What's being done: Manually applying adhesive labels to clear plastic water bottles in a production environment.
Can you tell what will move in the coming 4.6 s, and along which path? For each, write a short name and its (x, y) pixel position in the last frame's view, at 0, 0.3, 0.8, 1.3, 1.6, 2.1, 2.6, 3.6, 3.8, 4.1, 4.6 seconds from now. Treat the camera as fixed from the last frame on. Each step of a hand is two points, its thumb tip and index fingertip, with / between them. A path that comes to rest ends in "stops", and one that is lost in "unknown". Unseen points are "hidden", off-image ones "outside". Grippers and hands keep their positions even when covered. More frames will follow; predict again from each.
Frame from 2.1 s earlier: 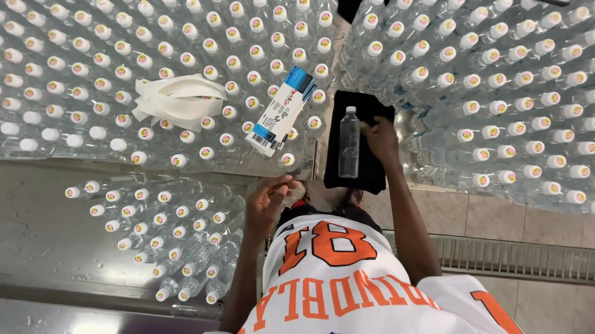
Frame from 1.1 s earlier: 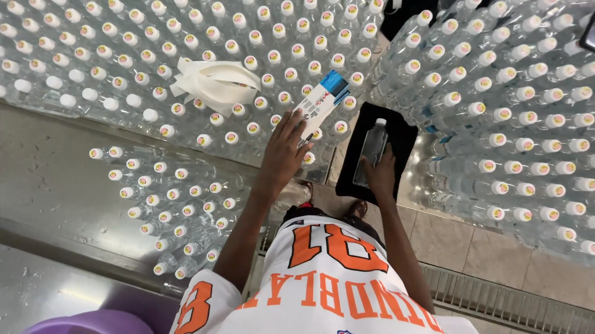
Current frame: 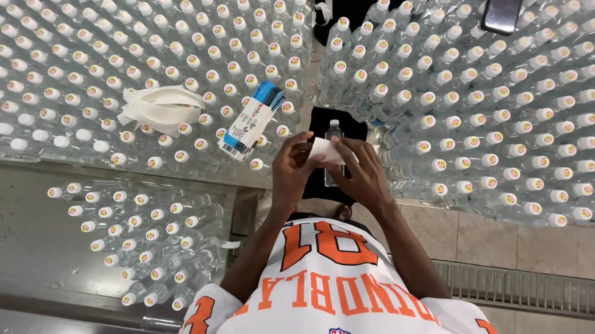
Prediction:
blue and white adhesive label: (325, 151) (346, 155) (357, 161) (353, 160) (347, 165) (362, 156) (344, 165) (363, 154) (347, 155) (333, 150) (343, 166)
left hand: (322, 154)/(310, 131) (333, 151)/(331, 143) (348, 153)/(347, 148) (325, 141)/(327, 130) (343, 147)/(335, 125) (342, 164)/(348, 152) (335, 162)/(343, 156) (321, 173)/(311, 147) (348, 177)/(338, 155) (323, 152)/(320, 147) (328, 172)/(322, 144)
right hand: (325, 164)/(331, 140) (343, 162)/(351, 137) (352, 159)/(353, 147) (383, 158)/(378, 161) (382, 155)/(384, 146) (381, 154)/(379, 152) (347, 165)/(344, 164) (385, 155)/(380, 151) (359, 153)/(353, 143) (378, 167)/(369, 167) (355, 164)/(355, 167)

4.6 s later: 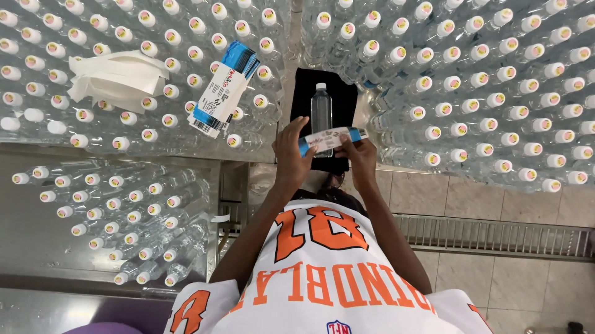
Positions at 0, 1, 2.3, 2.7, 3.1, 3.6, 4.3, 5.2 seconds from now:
clear water bottle with white cap: (322, 120) (322, 120) (320, 133) (324, 133) (337, 133) (379, 148) (368, 115) hidden
blue and white adhesive label: (330, 139) (322, 142) (337, 152) (337, 155) (333, 156) (343, 148) (355, 123) hidden
left hand: (314, 146)/(306, 116) (313, 147)/(311, 152) (332, 121)/(314, 113) (345, 130)/(327, 120) (360, 147)/(339, 118) (346, 166)/(341, 142) (319, 174)/(312, 153) (208, 151)/(204, 143)
right hand: (342, 136)/(343, 140) (335, 141)/(335, 145) (342, 158)/(372, 139) (337, 150)/(344, 126) (350, 156)/(366, 119) (386, 139)/(406, 132) (361, 114)/(392, 95) (272, 125)/(280, 96)

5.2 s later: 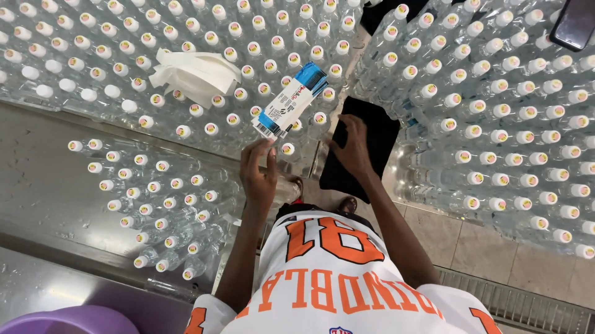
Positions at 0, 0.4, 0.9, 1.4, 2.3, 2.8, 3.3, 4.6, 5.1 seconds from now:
clear water bottle with white cap: (315, 131) (324, 142) (378, 155) (393, 154) (366, 154) stops
blue and white adhesive label: hidden hidden hidden hidden (292, 101) (391, 148) (397, 164) (423, 183) (397, 179)
left hand: (272, 150)/(272, 142) (293, 132)/(292, 120) (329, 151)/(335, 142) (324, 147)/(329, 140) (277, 129)/(278, 120) (361, 148)/(361, 131) (386, 160)/(381, 153) (394, 168)/(392, 167) (388, 167)/(391, 147)
right hand: (325, 141)/(339, 115) (317, 139)/(337, 120) (382, 147)/(396, 143) (432, 137)/(452, 123) (358, 154)/(382, 140) (351, 166)/(357, 142) (388, 168)/(398, 147) (456, 193)/(450, 193) (420, 173)/(414, 170)

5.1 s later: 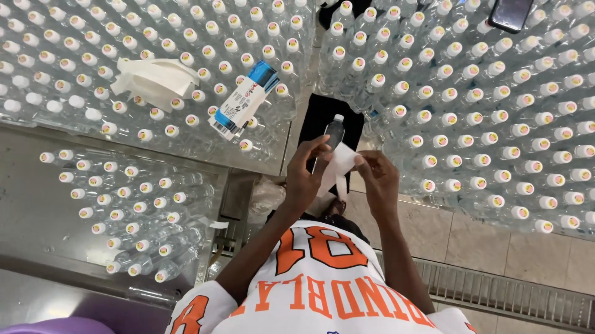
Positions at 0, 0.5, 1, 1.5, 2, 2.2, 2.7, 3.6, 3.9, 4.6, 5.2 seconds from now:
blue and white adhesive label: (337, 165) (331, 151) (321, 144) (373, 141) (312, 133) (300, 132) (312, 132) (333, 154) (330, 158) (321, 163) (321, 165)
white label backing strip: hidden hidden (290, 133) (141, 76) hidden hidden hidden hidden hidden hidden hidden
left hand: (328, 153)/(328, 134) (331, 164)/(331, 141) (265, 122)/(274, 123) (94, 65)/(77, 59) (315, 170)/(308, 136) (312, 160)/(298, 129) (299, 136)/(299, 132) (323, 161)/(321, 159) (315, 158)/(304, 160) (306, 158)/(299, 163) (306, 160)/(297, 166)
right hand: (358, 157)/(355, 155) (333, 154)/(334, 150) (343, 153)/(339, 149) (382, 154)/(384, 151) (320, 143)/(320, 133) (288, 171)/(295, 134) (351, 167)/(350, 160) (344, 161)/(345, 159) (340, 162)/(337, 169) (332, 164)/(333, 169) (332, 167)/(333, 171)

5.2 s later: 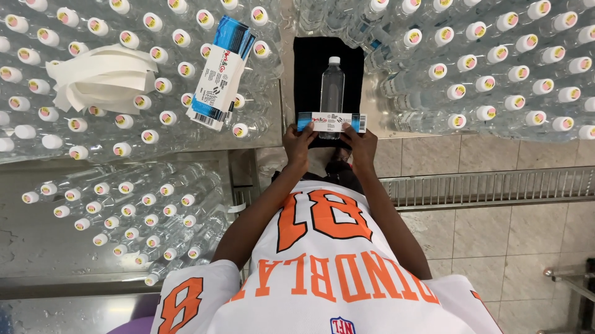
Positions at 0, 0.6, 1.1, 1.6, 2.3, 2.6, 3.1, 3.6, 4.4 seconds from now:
clear water bottle with white cap: (331, 97) (334, 95) (331, 110) (341, 96) (392, 104) (408, 107) (391, 121) (393, 61) hidden
blue and white adhesive label: (330, 122) (336, 117) (356, 131) (364, 121) (370, 111) (365, 108) (372, 128) hidden hidden
left hand: (312, 121)/(304, 130) (320, 121)/(312, 127) (343, 95)/(333, 86) (373, 88)/(333, 74) (402, 115)/(387, 79) (383, 135)/(378, 108) (360, 142)/(351, 117) (339, 141)/(329, 120) (220, 134)/(205, 119)
right hand: (343, 122)/(345, 125) (332, 120)/(352, 117) (350, 147)/(369, 119) (358, 127)/(374, 98) (381, 109)/(405, 85) (442, 98)/(445, 92) (387, 122)/(416, 99) (384, 81)/(408, 57) (259, 78)/(273, 44)

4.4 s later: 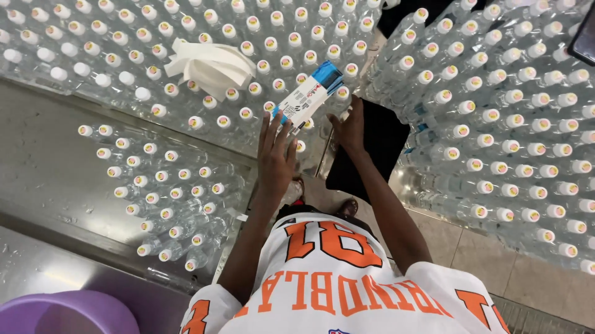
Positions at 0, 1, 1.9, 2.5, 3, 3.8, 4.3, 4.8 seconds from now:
clear water bottle with white cap: (335, 111) (372, 154) (387, 162) (371, 148) (384, 147) stops
blue and white adhesive label: hidden (312, 94) (364, 126) (386, 140) (411, 145) (429, 171) (431, 171) (427, 185)
left hand: (294, 138)/(291, 121) (276, 123)/(283, 115) (335, 155)/(333, 142) (356, 159)/(352, 147) (369, 143)/(360, 133) (415, 158)/(407, 150) (425, 166)/(418, 159) (424, 174)/(419, 169)
right hand: (327, 113)/(350, 93) (382, 151)/(392, 152) (391, 164)/(407, 163) (362, 159)/(381, 149) (491, 189)/(528, 189) (417, 167)/(423, 153) (423, 172)/(428, 165) (432, 172)/(428, 172)

